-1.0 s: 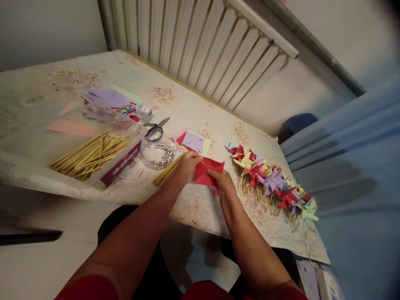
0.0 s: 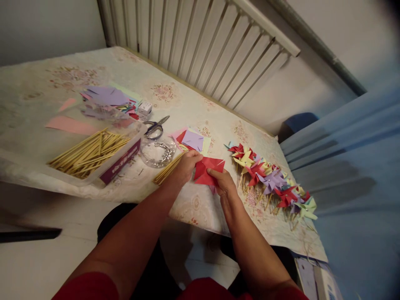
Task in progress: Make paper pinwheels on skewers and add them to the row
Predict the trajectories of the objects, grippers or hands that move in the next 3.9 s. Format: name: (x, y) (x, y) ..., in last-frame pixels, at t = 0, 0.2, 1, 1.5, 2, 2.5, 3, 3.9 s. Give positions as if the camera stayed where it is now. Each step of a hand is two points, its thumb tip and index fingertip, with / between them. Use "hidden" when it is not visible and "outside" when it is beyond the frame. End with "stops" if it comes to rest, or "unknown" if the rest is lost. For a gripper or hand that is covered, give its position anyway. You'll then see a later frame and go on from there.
red paper square: (209, 171) (209, 170) (208, 171) (208, 171) (214, 163) (201, 137) (194, 138) (194, 138)
left hand: (204, 157)/(200, 158) (204, 155)/(200, 157) (205, 157)/(200, 160) (204, 158)/(197, 161) (199, 151)/(202, 159) (203, 164)/(203, 166) (206, 167)/(204, 167) (210, 173)/(207, 172)
right hand: (206, 169)/(208, 165) (207, 169)/(209, 165) (207, 170)/(209, 166) (208, 168)/(209, 165) (218, 160)/(219, 157) (203, 134)/(205, 135) (227, 162)/(226, 161) (229, 195)/(226, 192)

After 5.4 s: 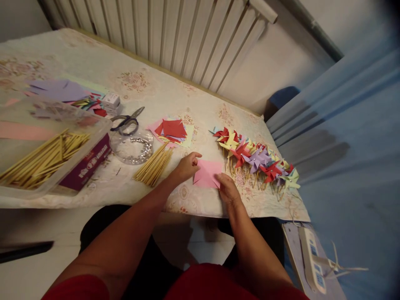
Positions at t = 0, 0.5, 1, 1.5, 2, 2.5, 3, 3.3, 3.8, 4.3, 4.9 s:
left hand: (198, 168)/(202, 158) (200, 170)/(201, 161) (200, 168)/(199, 167) stops

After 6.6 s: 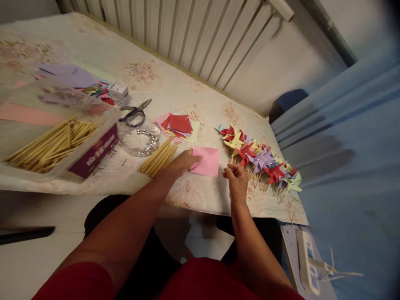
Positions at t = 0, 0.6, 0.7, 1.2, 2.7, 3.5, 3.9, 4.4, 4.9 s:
pink paper square: (205, 161) (204, 160) (204, 160) (205, 163) (206, 164) (207, 165) (206, 165) (208, 172) (208, 173)
left hand: (204, 159)/(203, 159) (204, 159)/(203, 159) (206, 161)/(205, 159) (205, 165)/(205, 161) (206, 169)/(206, 166) (206, 170)/(207, 167) (205, 170)/(207, 168) (204, 175)/(203, 174) (205, 177)/(204, 175)
right hand: (226, 167)/(227, 165) (219, 171)/(216, 169) (219, 171)/(215, 169) (215, 173)/(210, 170) (208, 169)/(210, 174) (208, 170)/(211, 175) unknown

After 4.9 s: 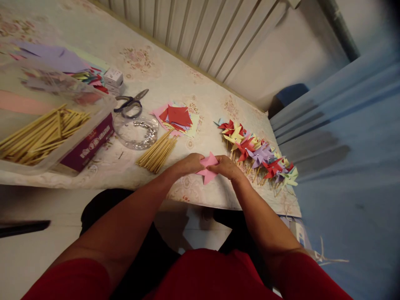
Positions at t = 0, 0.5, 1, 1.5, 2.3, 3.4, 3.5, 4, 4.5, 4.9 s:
pink paper square: (208, 167) (208, 168) (213, 155) (208, 155) stops
left hand: (205, 172)/(204, 169) (203, 171)/(202, 167) (211, 150)/(211, 151) (209, 156)/(209, 152) (208, 156)/(209, 152) (212, 158)/(211, 157) (213, 158)/(211, 158) (213, 157)/(212, 157) (209, 159)/(210, 157) (208, 159)/(208, 159)
right hand: (208, 168)/(209, 169) (208, 169)/(209, 170) (213, 155)/(213, 152) (208, 154)/(208, 152) (215, 162)/(219, 160) (210, 160)/(209, 166) (211, 160)/(208, 166) (211, 159)/(211, 165) (212, 162)/(210, 160) (211, 161)/(211, 163)

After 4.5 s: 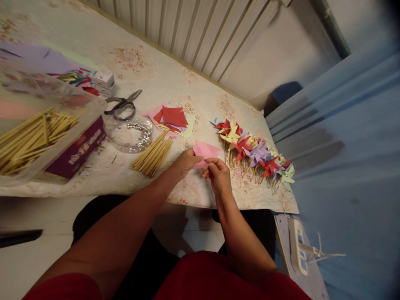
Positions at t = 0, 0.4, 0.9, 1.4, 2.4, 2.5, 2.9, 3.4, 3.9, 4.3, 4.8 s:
pink paper square: (205, 155) (205, 155) (204, 156) (204, 156) (205, 157) (204, 156) (206, 163) (206, 171) (209, 162) (206, 162) (204, 161)
left hand: (206, 160)/(206, 159) (205, 160)/(204, 160) (204, 161)/(205, 159) (204, 161)/(205, 159) (204, 161)/(204, 160) (204, 161)/(204, 160) (203, 167)/(206, 167) (203, 173)/(205, 173) (210, 157)/(206, 159) (207, 161)/(206, 159) (205, 161)/(204, 160)
right hand: (209, 163)/(207, 161) (207, 162)/(208, 165) (207, 162)/(208, 166) (207, 162)/(207, 166) (206, 161)/(206, 165) (207, 161)/(207, 165) (217, 156)/(217, 152) (206, 171)/(208, 172) (210, 160)/(210, 158) (206, 160)/(206, 158) (211, 163)/(213, 160)

